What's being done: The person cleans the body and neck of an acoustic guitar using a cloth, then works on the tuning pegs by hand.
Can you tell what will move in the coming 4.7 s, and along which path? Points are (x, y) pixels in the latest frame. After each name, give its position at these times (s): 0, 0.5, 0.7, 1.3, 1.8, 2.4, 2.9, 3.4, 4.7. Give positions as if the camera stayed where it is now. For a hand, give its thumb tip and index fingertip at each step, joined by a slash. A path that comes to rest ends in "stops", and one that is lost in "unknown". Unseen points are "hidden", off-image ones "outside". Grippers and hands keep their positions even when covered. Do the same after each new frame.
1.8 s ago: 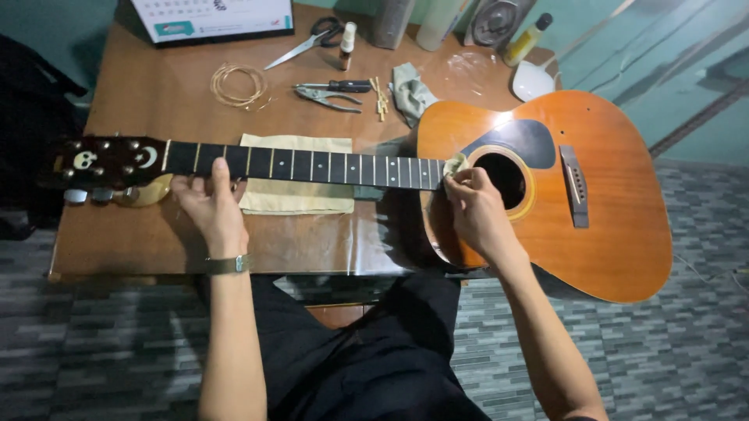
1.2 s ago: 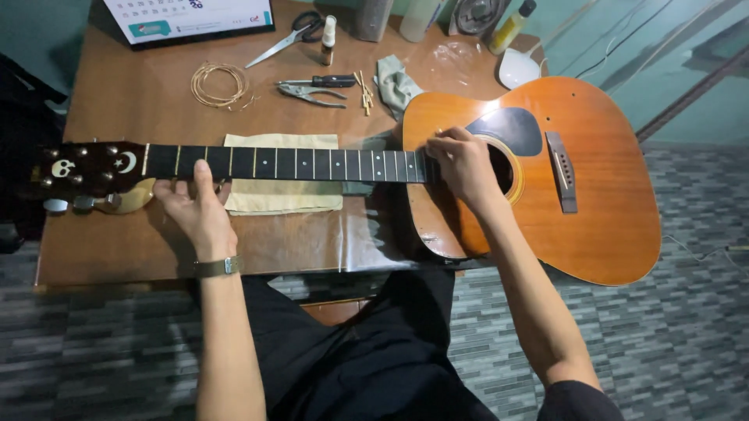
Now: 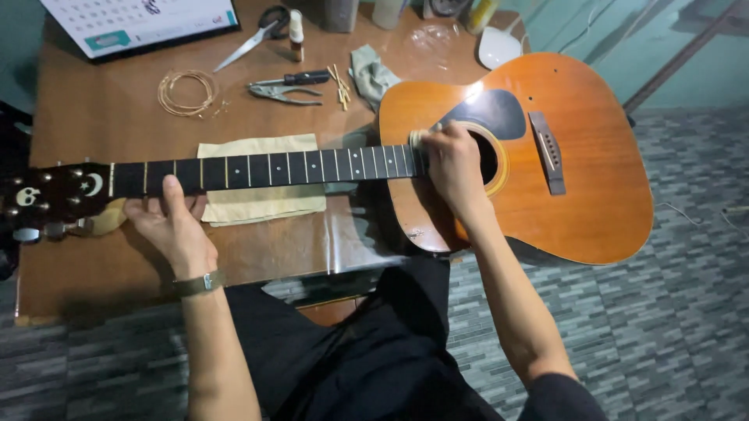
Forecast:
small beige cleaning cloth: (418, 139) (430, 138) (428, 150) (344, 158) (347, 161) (335, 150) (399, 181) (356, 155) (307, 156)
orange acoustic guitar: (470, 158) (473, 158) (463, 150) (457, 159) (458, 160) (458, 161) (455, 163) (459, 161) (453, 167)
right hand: (428, 137)/(420, 138) (441, 140)/(433, 143) (432, 166)/(422, 164) (350, 168)/(341, 173) (364, 187)/(345, 180) (343, 166)/(334, 164) (395, 180)/(385, 177) (365, 155)/(360, 157) (310, 178)/(308, 179)

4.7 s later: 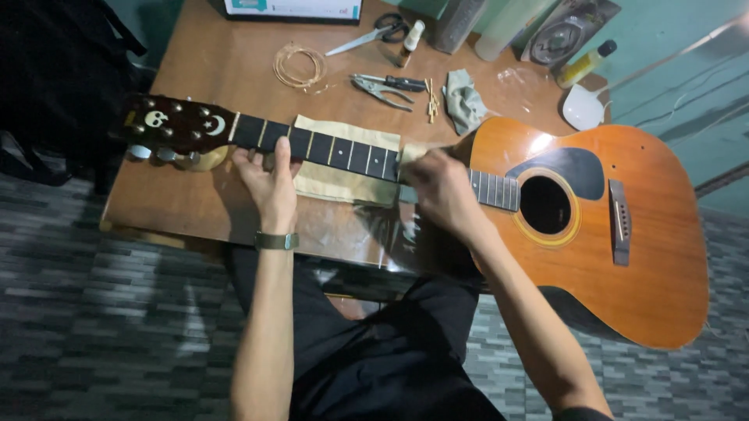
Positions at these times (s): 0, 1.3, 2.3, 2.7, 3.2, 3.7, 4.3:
small beige cleaning cloth: (411, 156) (442, 174) (436, 184) (474, 186) (464, 165) (455, 178) (512, 177)
right hand: (407, 176)/(404, 177) (445, 188)/(437, 188) (438, 202)/(428, 198) (473, 198)/(464, 195) (468, 170)/(460, 168) (451, 198)/(443, 194) (516, 184)/(509, 185)

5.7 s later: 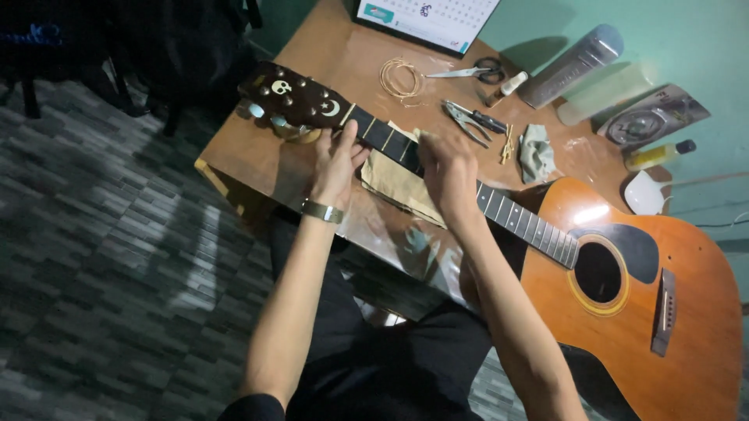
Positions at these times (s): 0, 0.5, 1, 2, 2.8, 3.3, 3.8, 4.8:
small beige cleaning cloth: (419, 139) (390, 142) (380, 121) (332, 106) (326, 100) (345, 102) (333, 102) (321, 110)
orange acoustic guitar: (597, 271) (598, 272) (598, 273) (584, 276) (578, 277) (575, 279) stops
left hand: (353, 121)/(329, 128) (352, 119)/(329, 122) (356, 114)/(342, 114) (317, 113)/(338, 113) (260, 120)/(325, 109) (291, 115)/(335, 105) (297, 119)/(336, 116) (297, 117)/(324, 121)
right hand: (422, 144)/(419, 136) (393, 159)/(382, 157) (385, 139)/(377, 136) (342, 109)/(337, 103) (337, 120)/(327, 113) (354, 99)/(347, 95) (345, 110)/(339, 104) (327, 125)/(321, 120)

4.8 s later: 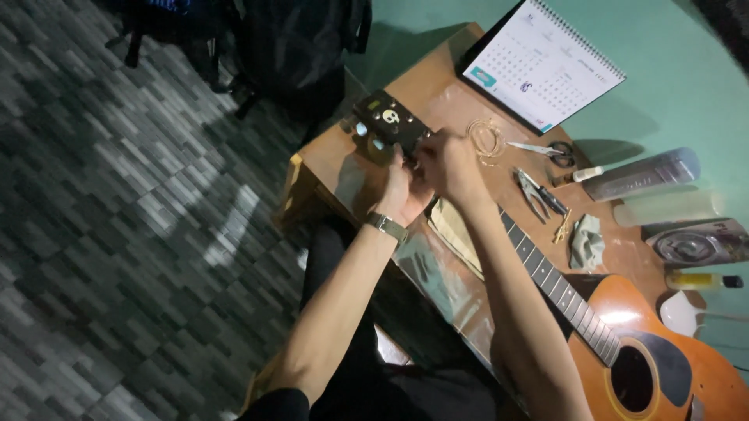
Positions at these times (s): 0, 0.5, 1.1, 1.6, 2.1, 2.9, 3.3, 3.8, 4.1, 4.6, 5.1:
small beige cleaning cloth: (420, 143) (431, 137) (433, 136) (434, 136) (436, 136) (431, 133) (436, 136) (439, 141) (433, 139) (429, 132) (439, 143)
left hand: (398, 142)/(420, 153) (394, 135)/(429, 146) (398, 138)/(437, 145) (398, 139)/(436, 144) (397, 136)/(428, 155) (398, 137)/(434, 145) (395, 141)/(433, 144) (398, 142)/(434, 148) (398, 138)/(429, 148) (396, 138)/(431, 146) (396, 144)/(425, 154)
right hand: (421, 157)/(415, 152) (437, 152)/(432, 145) (441, 149)/(439, 144) (443, 151)/(440, 150) (442, 151)/(440, 146) (438, 145)/(432, 139) (440, 146)/(439, 144) (447, 151)/(444, 153) (433, 158)/(434, 154) (423, 157)/(419, 151) (444, 156)/(438, 149)

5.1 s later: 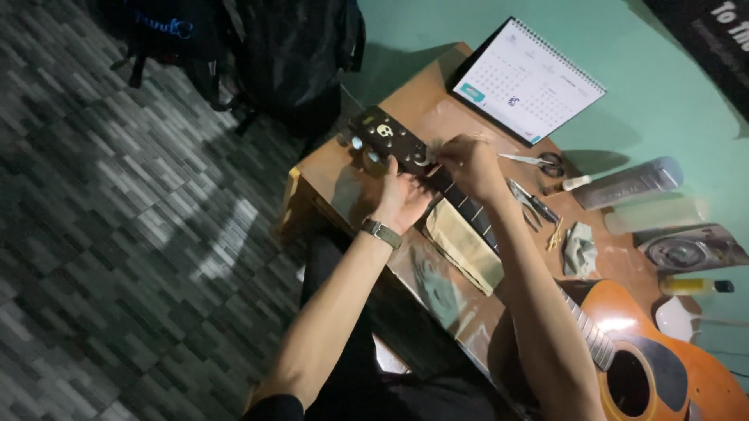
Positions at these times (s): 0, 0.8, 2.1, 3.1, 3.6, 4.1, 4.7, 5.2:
small beige cleaning cloth: (433, 151) (426, 150) (377, 126) (368, 113) (400, 117) (420, 128) (438, 159) (447, 158)
orange acoustic guitar: (627, 382) (636, 382) (624, 374) (630, 369) (633, 365) (631, 370) (650, 376) (645, 383)
left hand: (392, 153)/(420, 162) (390, 149)/(427, 153) (437, 183)/(426, 170) (438, 179)/(428, 164) (442, 172)/(431, 160) (429, 174)/(418, 170) (403, 145)/(416, 169) (423, 153)/(440, 161)
right hand: (439, 163)/(432, 156) (433, 155)/(428, 154) (393, 142)/(383, 139) (381, 124)/(359, 115) (403, 118)/(394, 115) (432, 127)/(430, 123) (447, 158)/(439, 156) (435, 191)/(435, 175)

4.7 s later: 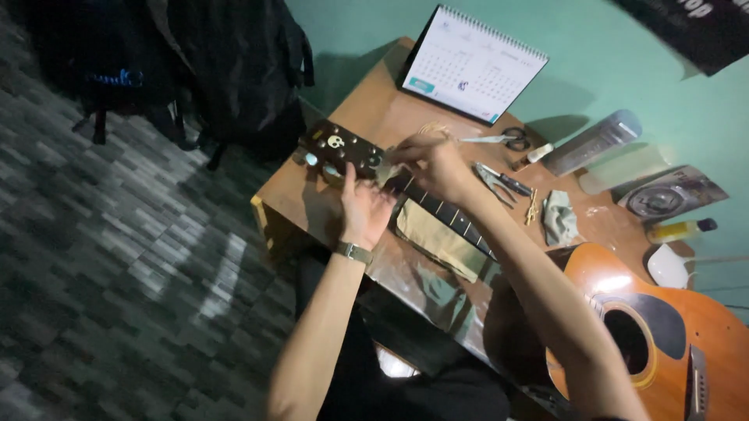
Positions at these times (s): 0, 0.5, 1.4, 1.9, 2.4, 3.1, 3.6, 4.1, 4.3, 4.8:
small beige cleaning cloth: (387, 167) (399, 163) (482, 229) (485, 225) (414, 185) (385, 162) (370, 161) (376, 158) (374, 156) (329, 127)
orange acoustic guitar: (624, 341) (629, 347) (635, 340) (639, 340) (630, 347) (624, 342) (622, 343) (614, 341) (617, 337) (587, 303)
left hand: (349, 161)/(368, 181) (375, 163)/(396, 167) (373, 163)/(383, 175) (373, 165)/(383, 177) (347, 174)/(368, 188) (336, 173)/(380, 159) (334, 165)/(373, 172) (335, 174)/(378, 166) (368, 174)/(378, 172) (401, 179)/(388, 162)
right hand: (396, 165)/(388, 164) (395, 198)/(392, 182) (496, 270)/(484, 256) (488, 239)/(491, 234) (416, 203)/(411, 197) (385, 162)/(383, 155) (375, 168)/(370, 160) (388, 165)/(382, 162) (381, 161)/(379, 155) (332, 115)/(337, 115)

